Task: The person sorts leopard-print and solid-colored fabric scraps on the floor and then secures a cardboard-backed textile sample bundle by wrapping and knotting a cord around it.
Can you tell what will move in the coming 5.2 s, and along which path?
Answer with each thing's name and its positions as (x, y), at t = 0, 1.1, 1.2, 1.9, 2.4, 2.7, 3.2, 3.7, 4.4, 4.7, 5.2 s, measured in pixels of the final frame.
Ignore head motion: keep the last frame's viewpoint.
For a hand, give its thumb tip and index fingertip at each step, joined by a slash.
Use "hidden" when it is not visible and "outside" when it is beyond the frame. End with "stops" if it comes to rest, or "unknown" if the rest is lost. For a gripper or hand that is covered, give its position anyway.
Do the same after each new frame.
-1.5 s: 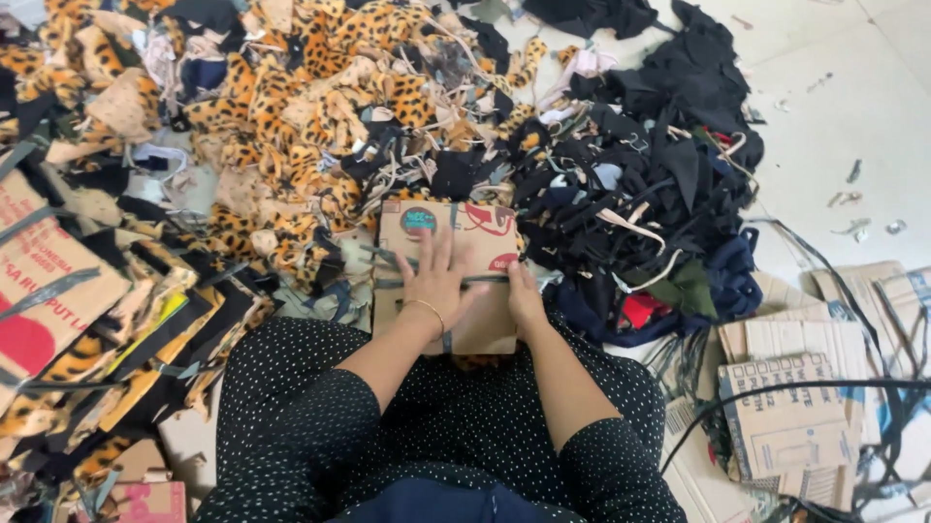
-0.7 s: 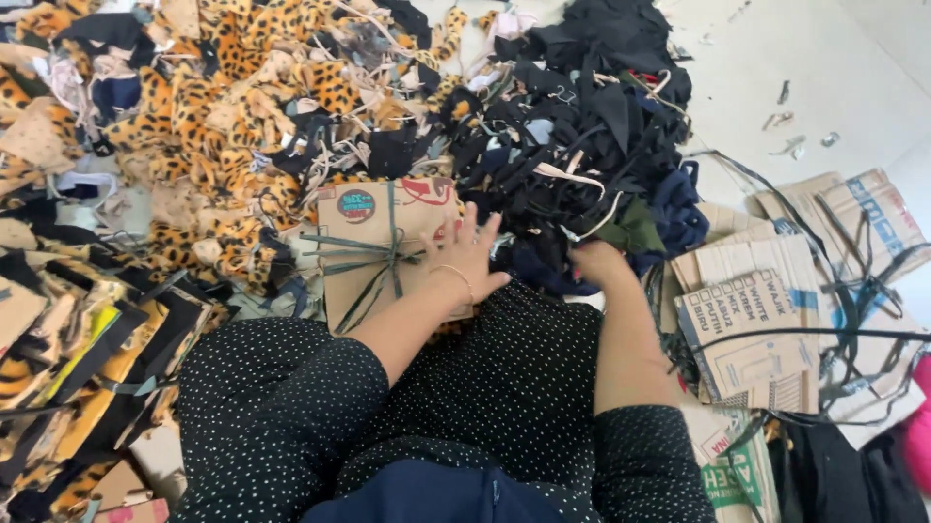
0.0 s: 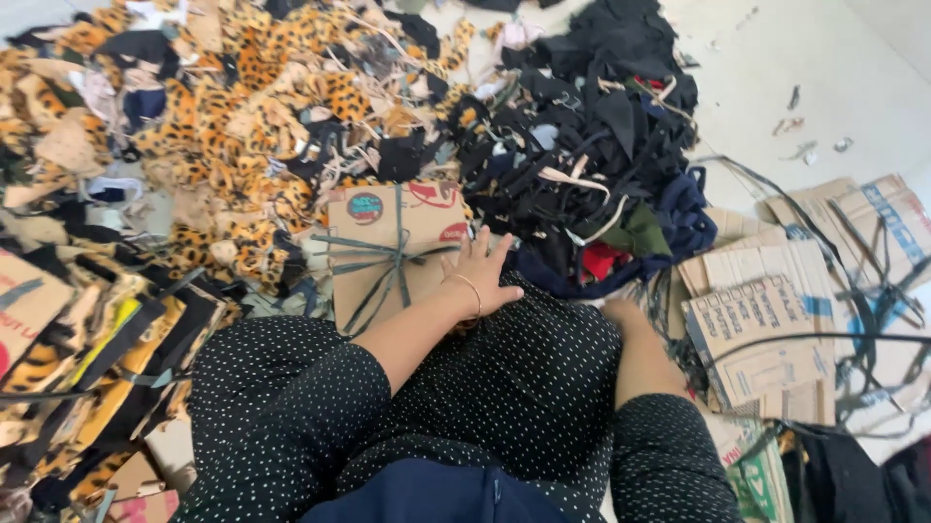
dark gray plastic cord: hidden (420, 253) (402, 255) (382, 240) (345, 242) (389, 159) (370, 147) (372, 147) (359, 173) (372, 169) (324, 187)
left hand: (521, 291)/(506, 235) (391, 220)/(396, 225) (359, 212)/(366, 225) (343, 206)/(361, 214) (274, 203)/(270, 194) (226, 143)/(223, 134) (303, 208)/(316, 221) (311, 215)/(321, 227) (307, 175)/(316, 190) (297, 169)/(305, 186) (337, 220)/(330, 231)
right hand: (611, 305)/(612, 306) (478, 278)/(476, 269) (476, 284)/(476, 280) (428, 256)/(424, 244) (498, 238)/(499, 238) (566, 185)/(560, 192) (479, 212)/(480, 214) (479, 205)/(465, 208) (483, 188)/(474, 195) (488, 189)/(478, 197) (486, 218)/(481, 220)

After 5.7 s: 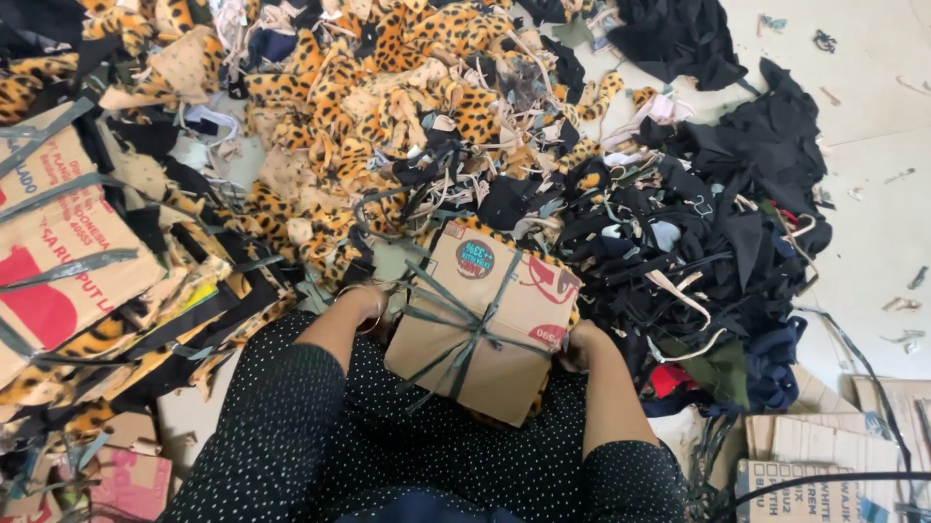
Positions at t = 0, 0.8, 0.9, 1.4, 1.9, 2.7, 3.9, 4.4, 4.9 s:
dark gray plastic cord: (381, 269) (495, 332) (495, 341) (499, 355) (517, 340) (498, 331) (488, 323) (485, 316) (476, 326)
left hand: (378, 302)/(375, 309) (465, 296)/(447, 306) (477, 314)/(463, 316) (510, 353)/(514, 336) (525, 338)/(507, 335) (504, 335)/(515, 326) (437, 296)/(434, 301) (440, 307)/(428, 305) (439, 316)/(432, 310)
right hand: (564, 350)/(572, 332) (541, 338)/(554, 347) (530, 339)/(542, 348) (500, 370)/(508, 369) (539, 363)/(539, 345) (527, 301)/(518, 303) (546, 314)/(536, 323) (511, 342)/(522, 333) (520, 347)/(523, 339)

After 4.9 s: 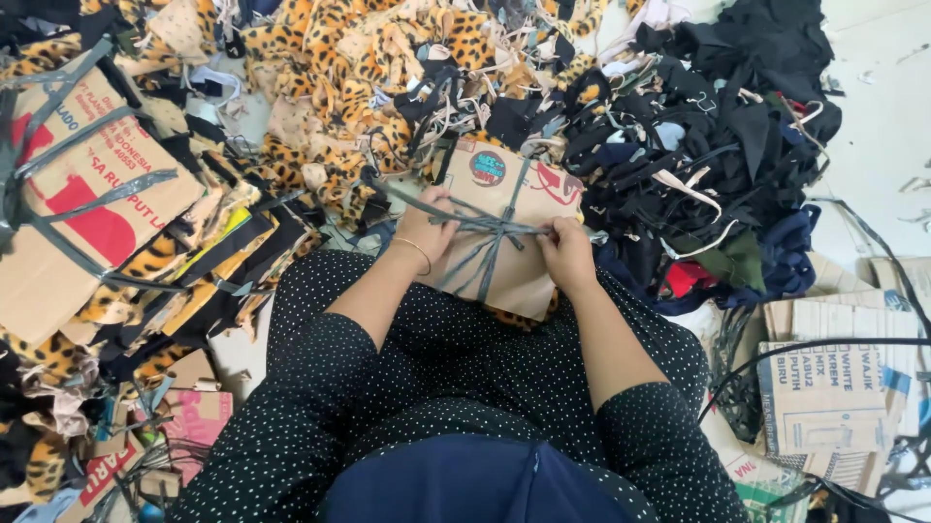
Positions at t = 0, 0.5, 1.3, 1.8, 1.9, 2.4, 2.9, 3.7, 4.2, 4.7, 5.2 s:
dark gray plastic cord: (495, 225) (490, 221) (493, 215) (495, 222) (491, 224) (501, 215) (528, 220) (511, 200) (497, 210) (510, 215) (507, 215)
left hand: (458, 218)/(451, 215) (444, 233)/(450, 212) (454, 216)/(449, 206) (436, 201)/(425, 200) (428, 200)/(416, 202) (478, 170)/(477, 186) (513, 226)/(529, 211) (515, 194)/(507, 185) (501, 217)/(495, 196) (505, 226)/(509, 219) (497, 213)/(480, 218)
right hand: (539, 241)/(540, 233) (538, 233)/(535, 223) (537, 236)/(540, 222) (560, 212)/(547, 225) (556, 220)/(546, 232) (527, 242)/(550, 251) (562, 226)/(561, 236) (511, 214)/(530, 204) (505, 224)/(500, 215) (514, 208)/(510, 214) (519, 217)/(514, 217)

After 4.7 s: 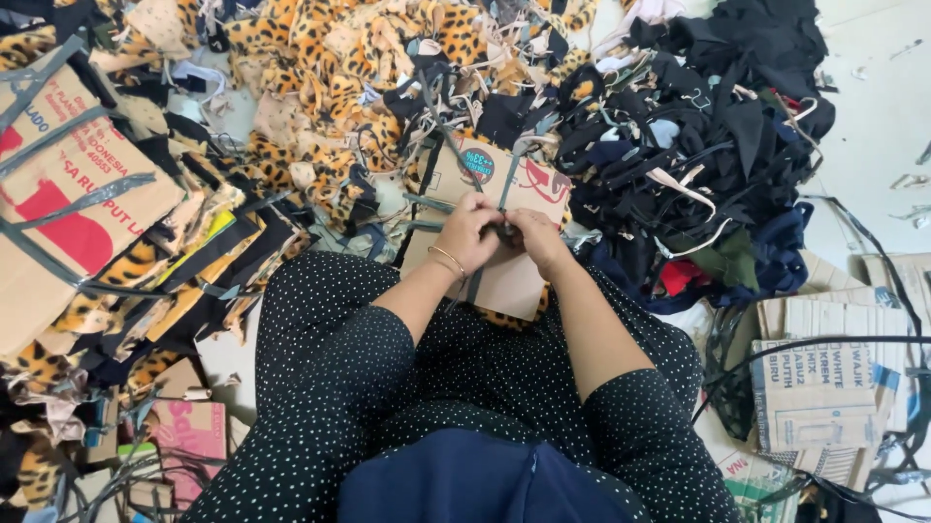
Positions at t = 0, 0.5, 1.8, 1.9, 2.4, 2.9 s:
left hand: (496, 232)/(501, 225) (488, 218)/(471, 223) (446, 209)/(408, 222) (449, 209)/(417, 224) (436, 223)/(430, 225) (433, 243)/(410, 230)
right hand: (506, 213)/(502, 219) (510, 222)/(505, 222) (539, 222)/(541, 235) (535, 227)/(545, 235) (541, 250)/(554, 238) (548, 259)/(556, 236)

